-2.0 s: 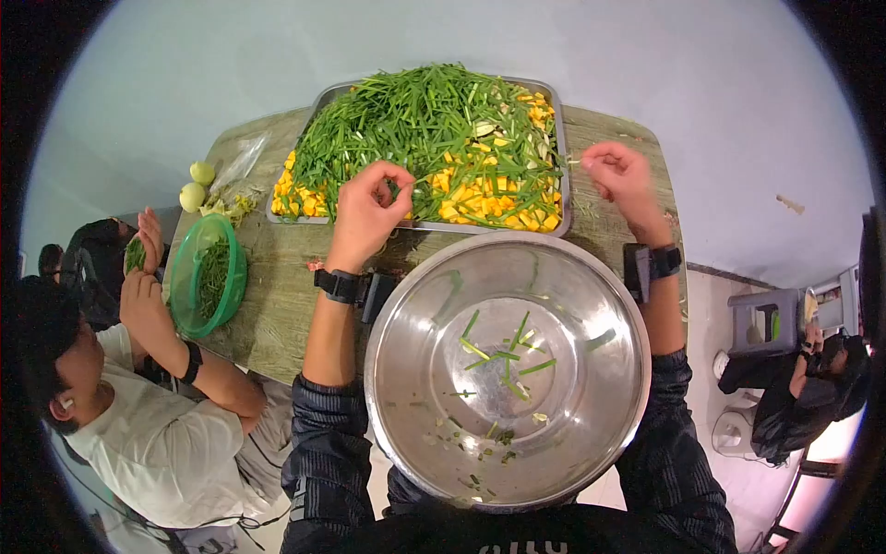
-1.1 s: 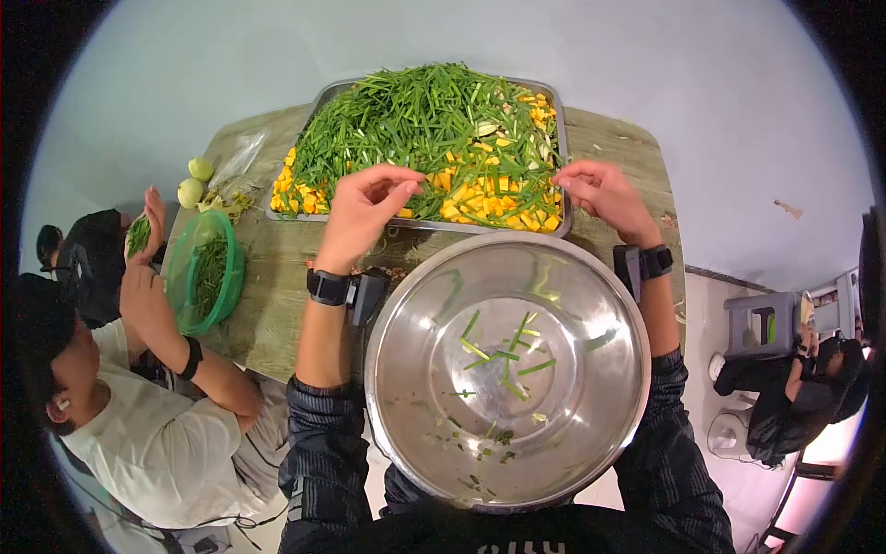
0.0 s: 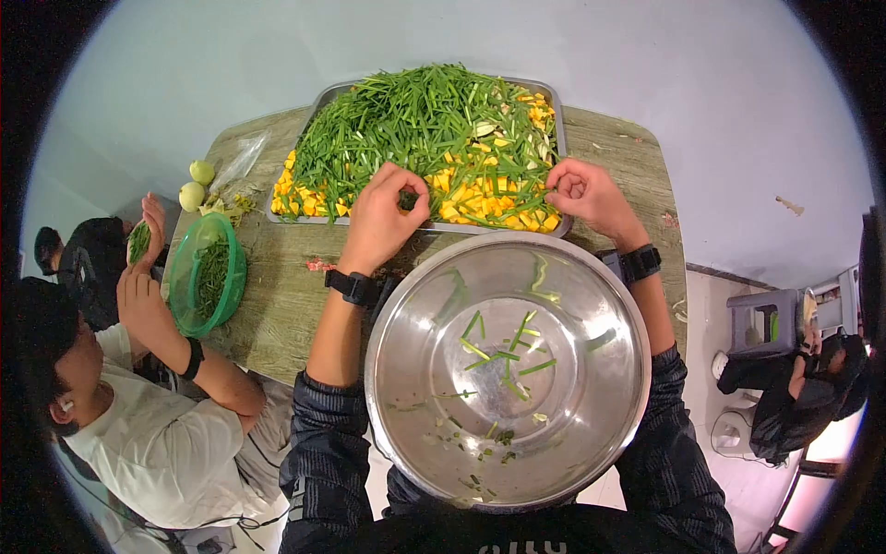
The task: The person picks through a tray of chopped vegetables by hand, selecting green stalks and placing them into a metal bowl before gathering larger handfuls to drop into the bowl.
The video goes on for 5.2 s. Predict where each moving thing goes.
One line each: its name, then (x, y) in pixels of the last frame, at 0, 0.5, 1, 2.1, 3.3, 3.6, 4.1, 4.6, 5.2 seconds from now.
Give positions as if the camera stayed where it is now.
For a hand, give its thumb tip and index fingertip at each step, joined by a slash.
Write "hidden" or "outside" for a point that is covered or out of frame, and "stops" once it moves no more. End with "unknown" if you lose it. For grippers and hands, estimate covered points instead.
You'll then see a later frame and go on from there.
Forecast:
left hand: (422, 199)/(418, 195) (409, 188)/(409, 182) (417, 194)/(418, 186) (425, 209)/(418, 204) (410, 207)/(414, 203) (429, 234)/(444, 223) (430, 213)/(428, 206) (426, 211)/(422, 205) (416, 197)/(418, 186)
right hand: (549, 199)/(553, 190) (549, 200)/(549, 195) (549, 200)/(549, 196) (546, 192)/(542, 183) (549, 193)/(551, 190) (553, 193)/(555, 191) (560, 218)/(555, 216) (541, 204)/(544, 200) (545, 203)/(548, 199)

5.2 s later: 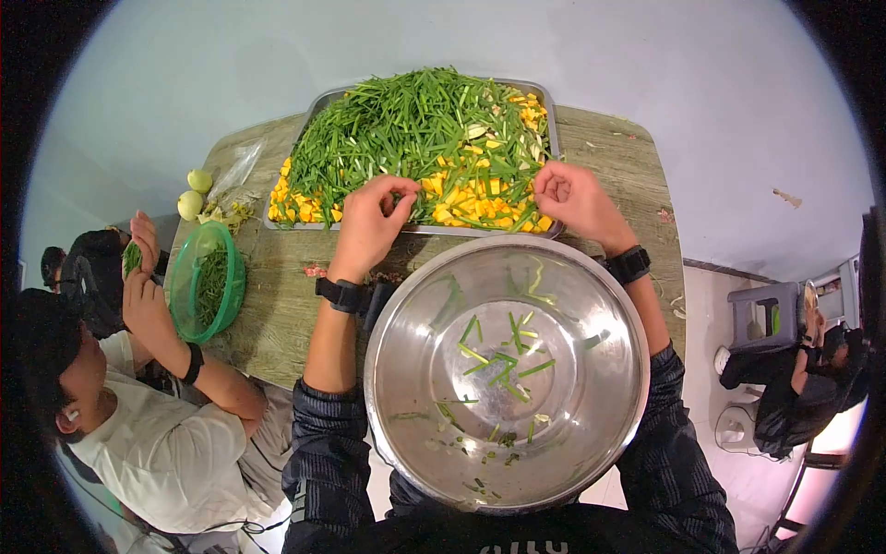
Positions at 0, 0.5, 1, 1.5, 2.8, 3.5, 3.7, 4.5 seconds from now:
left hand: (409, 200)/(412, 190) (405, 200)/(412, 190) (405, 199)/(408, 194) (402, 195)/(405, 188) (417, 205)/(418, 199) (423, 217)/(425, 204) (424, 216)/(423, 207) (408, 192)/(406, 189)
right hand: (538, 203)/(542, 199) (547, 186)/(539, 175) (551, 174)/(544, 172) (560, 208)/(550, 201) (536, 192)/(539, 191) (553, 175)/(545, 169) (555, 173)/(549, 167) (566, 210)/(559, 208)

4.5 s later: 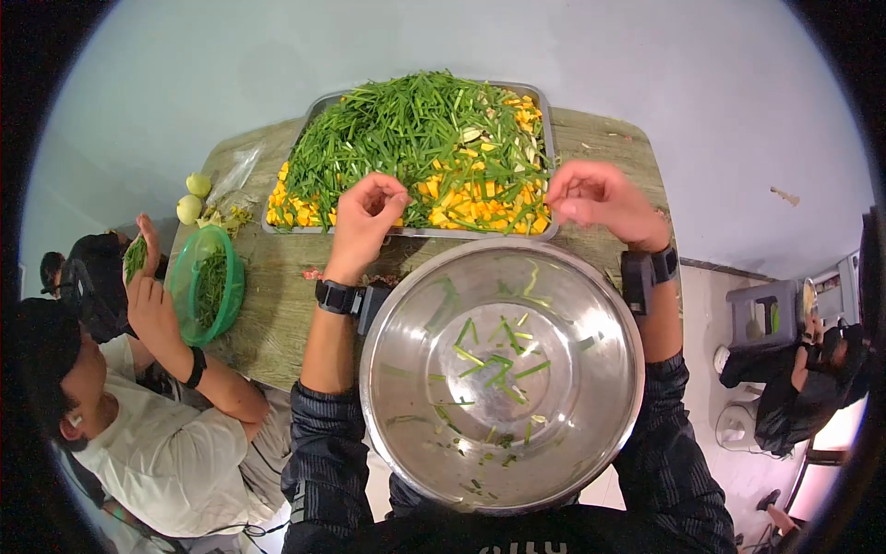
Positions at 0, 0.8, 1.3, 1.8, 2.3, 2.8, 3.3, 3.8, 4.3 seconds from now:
left hand: (404, 196)/(402, 193) (403, 203)/(403, 195) (408, 210)/(402, 201) (403, 211)/(401, 205) (394, 207)/(395, 195) (408, 209)/(406, 204) (402, 203)/(399, 199) (417, 219)/(403, 209) (407, 212)/(402, 208)
right hand: (560, 212)/(553, 211) (543, 205)/(544, 202) (557, 195)/(558, 192) (557, 209)/(552, 203) (543, 190)/(543, 189) (542, 213)/(549, 210) (563, 187)/(563, 188) (555, 202)/(547, 201) (540, 211)/(546, 211)

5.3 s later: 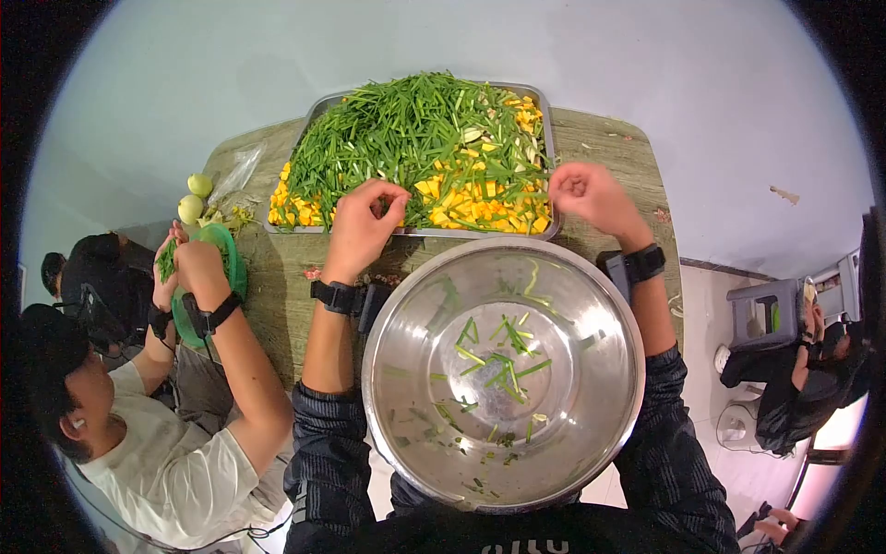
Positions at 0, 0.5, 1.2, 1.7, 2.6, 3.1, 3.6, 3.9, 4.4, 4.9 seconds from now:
short green stalk piece: hidden hidden hidden hidden hidden (525, 180) (558, 208) (545, 269) (520, 315) (520, 315)
left hand: (403, 200)/(402, 198) (414, 232)/(412, 219) (410, 218)/(405, 211) (411, 218)/(406, 214) (416, 212)/(411, 210) (414, 212)/(410, 208) (412, 212)/(413, 197) (411, 213)/(414, 198) (438, 208)/(424, 200) (429, 206)/(424, 202)
right hand: (551, 203)/(550, 200) (557, 202)/(546, 195) (552, 195)/(544, 196) (546, 199)/(542, 202) (514, 182)/(514, 172) (526, 173)/(529, 173) (568, 202)/(566, 192) (555, 237)/(555, 225) (536, 206)/(538, 209) (534, 203)/(537, 210)

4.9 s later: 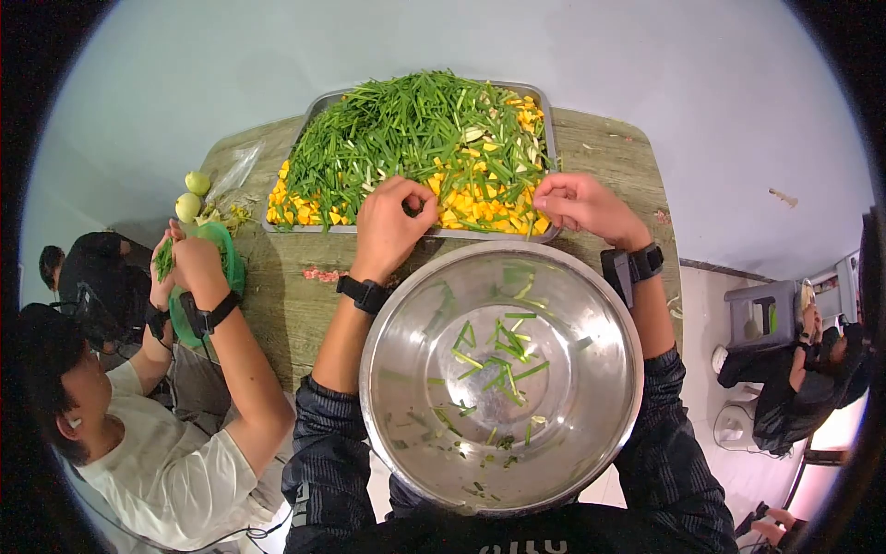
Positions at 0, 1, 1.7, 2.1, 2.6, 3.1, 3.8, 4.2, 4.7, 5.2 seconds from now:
long green stalk piece: hidden hidden hidden hidden hidden (516, 193) (467, 359) stops
left hand: (430, 206)/(425, 202) (403, 194)/(405, 184) (445, 195)/(440, 185) (437, 191)/(431, 185) (404, 174)/(402, 169) (411, 191)/(418, 185) (425, 202)/(425, 201) (424, 202)/(425, 200) (443, 207)/(445, 201) (469, 225)/(468, 207)
right hand: (536, 204)/(538, 211) (538, 199)/(539, 208) (541, 197)/(540, 206) (539, 195)/(539, 205) (537, 193)/(538, 203) (528, 198)/(522, 188) (532, 196)/(534, 192) (538, 181)/(538, 179) (522, 205)/(521, 202) (514, 203)/(511, 201)

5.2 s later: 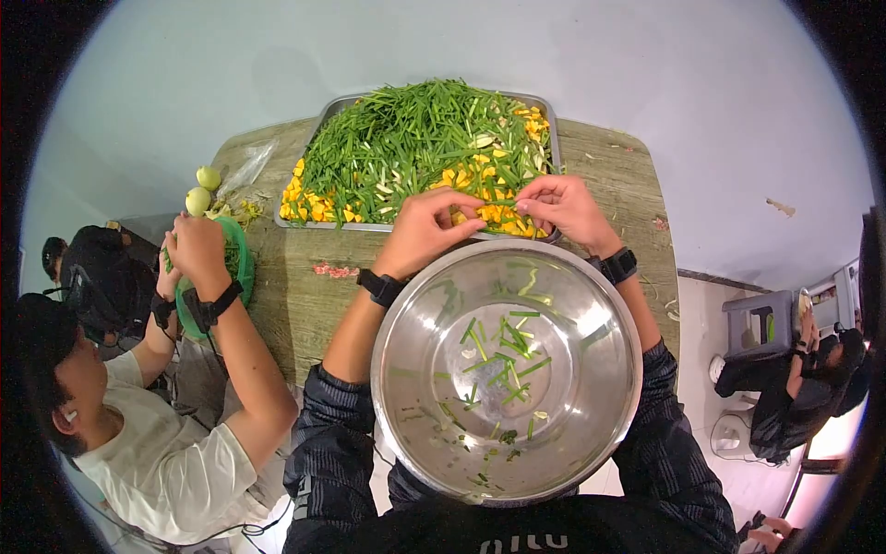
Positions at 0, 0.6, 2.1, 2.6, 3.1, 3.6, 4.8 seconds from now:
left hand: (479, 224)/(478, 208) (484, 213)/(480, 206) (446, 195)/(448, 190) (446, 194)/(448, 192) (451, 198)/(451, 196) (481, 219)/(483, 212) (432, 181)/(436, 175)
right hand: (521, 206)/(518, 204) (512, 205)/(511, 204) (527, 200)/(527, 194) (564, 190)/(569, 190) (546, 207)/(545, 207) (511, 224)/(509, 219) (591, 179)/(590, 177)

